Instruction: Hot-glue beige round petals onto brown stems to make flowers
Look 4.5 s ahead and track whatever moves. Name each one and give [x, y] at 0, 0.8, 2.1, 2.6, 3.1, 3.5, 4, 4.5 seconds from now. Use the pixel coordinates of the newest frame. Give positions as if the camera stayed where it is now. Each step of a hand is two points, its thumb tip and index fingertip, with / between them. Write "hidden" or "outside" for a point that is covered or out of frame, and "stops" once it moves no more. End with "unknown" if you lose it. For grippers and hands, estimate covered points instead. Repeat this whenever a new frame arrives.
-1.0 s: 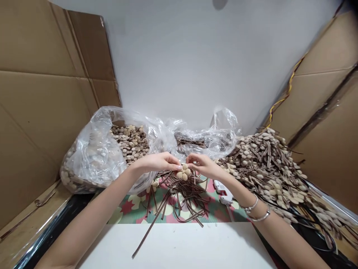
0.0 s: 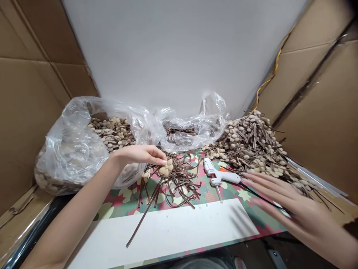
beige round-petal flower: [167, 168] [166, 166] [187, 176] [187, 179] [186, 190] [183, 194] [191, 187] [198, 185]
left hand: [167, 164]/[161, 172] [169, 163]/[164, 170] [188, 170]/[184, 178] [188, 174]/[183, 181] [188, 184]/[184, 192] [184, 188]/[183, 194] [191, 182]/[189, 188] [198, 179]/[200, 188]
right hand: [242, 198]/[230, 183] [186, 176]/[184, 176] [221, 160]/[217, 167] unknown

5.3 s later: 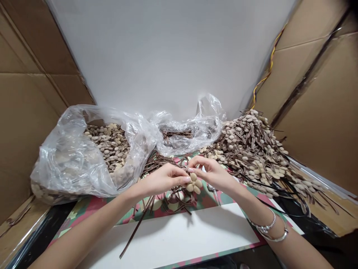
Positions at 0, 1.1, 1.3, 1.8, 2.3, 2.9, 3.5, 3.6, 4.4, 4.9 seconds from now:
beige round-petal flower: [194, 184] [199, 190] [200, 190] [200, 190] [197, 185] [196, 187] [196, 188] [197, 188] [197, 187] [197, 183]
left hand: [193, 180]/[193, 190] [198, 187]/[202, 195] [199, 186]/[200, 196] [198, 187]/[202, 195] [195, 184]/[198, 191] [195, 184]/[195, 194] [195, 185]/[197, 197] [195, 183]/[196, 194] [196, 184]/[197, 192] [195, 181]/[197, 187]
right hand: [190, 170]/[190, 173] [189, 172]/[191, 176] [189, 169]/[190, 173] [189, 173]/[191, 176] [188, 172]/[188, 177] stops

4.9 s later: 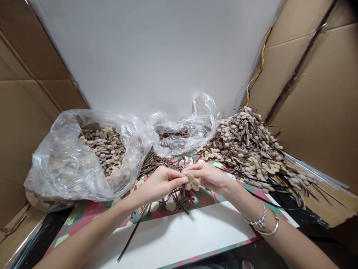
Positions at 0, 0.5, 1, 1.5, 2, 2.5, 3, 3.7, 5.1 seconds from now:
beige round-petal flower: [192, 182] [181, 163] [182, 162] [182, 163] [182, 163] [182, 162] [180, 160] [179, 160] [182, 164]
thin brown stem: hidden [198, 168] [192, 179] [191, 180] [190, 180] [187, 178] [186, 176] [182, 173] [188, 178]
left hand: [189, 181]/[192, 186] [178, 163]/[180, 168] [178, 167]/[182, 167] [179, 169]/[182, 170] [182, 172]/[177, 171] [180, 169]/[174, 168] [179, 166]/[172, 166] [177, 163]/[170, 166] [184, 169]/[178, 165]
right hand: [185, 175]/[184, 180] [201, 159]/[198, 162] [188, 168]/[194, 165] [186, 169]/[194, 167] [186, 169]/[194, 167] [186, 171]/[192, 168] [186, 172]/[187, 167] [186, 170]/[184, 174] [187, 169]/[185, 170]

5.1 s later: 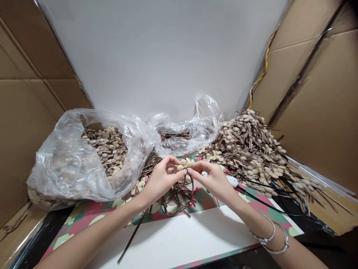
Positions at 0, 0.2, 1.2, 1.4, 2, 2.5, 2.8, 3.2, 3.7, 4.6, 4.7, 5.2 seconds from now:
beige round-petal flower: [184, 165] [185, 166] [188, 164] [187, 164] [192, 160] [185, 169] [186, 170] [189, 164] [221, 154] hidden hidden hidden
thin brown stem: [190, 180] [187, 179] [186, 179] [187, 181] [192, 174] [180, 178] [183, 178] [187, 179] hidden hidden hidden hidden
left hand: [186, 170]/[180, 167] [186, 170]/[181, 167] [189, 171]/[192, 178] [189, 173]/[191, 182] [178, 161]/[186, 166] [184, 169]/[189, 175] [187, 171]/[184, 166] [186, 173]/[186, 176] [181, 175]/[182, 181] [176, 175]/[163, 186] [175, 175]/[162, 187] [181, 181]/[167, 194]
right hand: [189, 171]/[188, 172] [190, 171]/[188, 169] [192, 166]/[190, 161] [191, 167]/[187, 166] [195, 163]/[193, 163] [191, 171]/[185, 164] [191, 164]/[188, 171] [196, 162]/[194, 166] [226, 150]/[220, 153] [276, 128]/[272, 130] [275, 127]/[272, 130] [186, 182]/[179, 179]

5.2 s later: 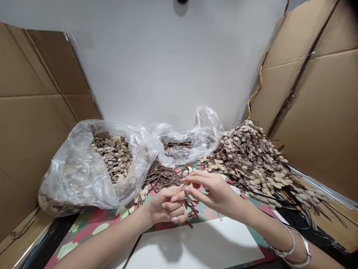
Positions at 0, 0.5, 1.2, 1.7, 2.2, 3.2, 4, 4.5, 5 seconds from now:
white hot glue gun: [230, 191] [230, 191] [230, 191] [230, 191] [230, 191] hidden [217, 216] stops
left hand: [184, 189]/[171, 201] [186, 183]/[182, 195] [165, 162]/[153, 174] [119, 158]/[119, 155] [117, 151]/[115, 151] [183, 187]/[186, 188] [179, 189]/[184, 189] stops
right hand: [189, 190]/[182, 186] [189, 182]/[184, 185] unknown

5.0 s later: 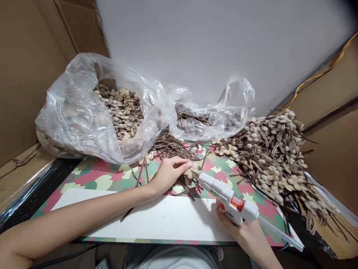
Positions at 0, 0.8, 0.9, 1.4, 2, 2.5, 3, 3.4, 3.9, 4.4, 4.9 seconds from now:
white hot glue gun: [230, 200] [232, 205] [233, 205] [237, 208] [234, 203] [237, 206] [239, 198] [232, 186] [231, 184] stops
beige round-petal flower: [191, 171] [192, 171] [193, 171] [192, 170] [192, 172] [193, 172] [195, 174] [185, 151] [182, 146] [197, 171] [213, 174]
thin brown stem: hidden hidden hidden hidden hidden hidden hidden hidden [202, 159] [203, 162] [216, 159]
left hand: [192, 163]/[196, 166] [193, 163]/[195, 162] [193, 163]/[195, 162] [193, 162]/[194, 162] [194, 165]/[196, 166] [194, 165]/[196, 164] [196, 166]/[198, 165] [187, 146]/[187, 145] [183, 143]/[183, 141] [196, 164]/[198, 166] [213, 166]/[214, 171]
right hand: [221, 212]/[215, 210] [220, 213]/[219, 213] [221, 213]/[220, 214] [223, 216]/[222, 218] [221, 213]/[221, 216] [224, 214]/[226, 220] [228, 208]/[233, 211] [234, 195]/[238, 185] [209, 170]/[203, 171] [211, 168]/[212, 170] [222, 161]/[220, 161]

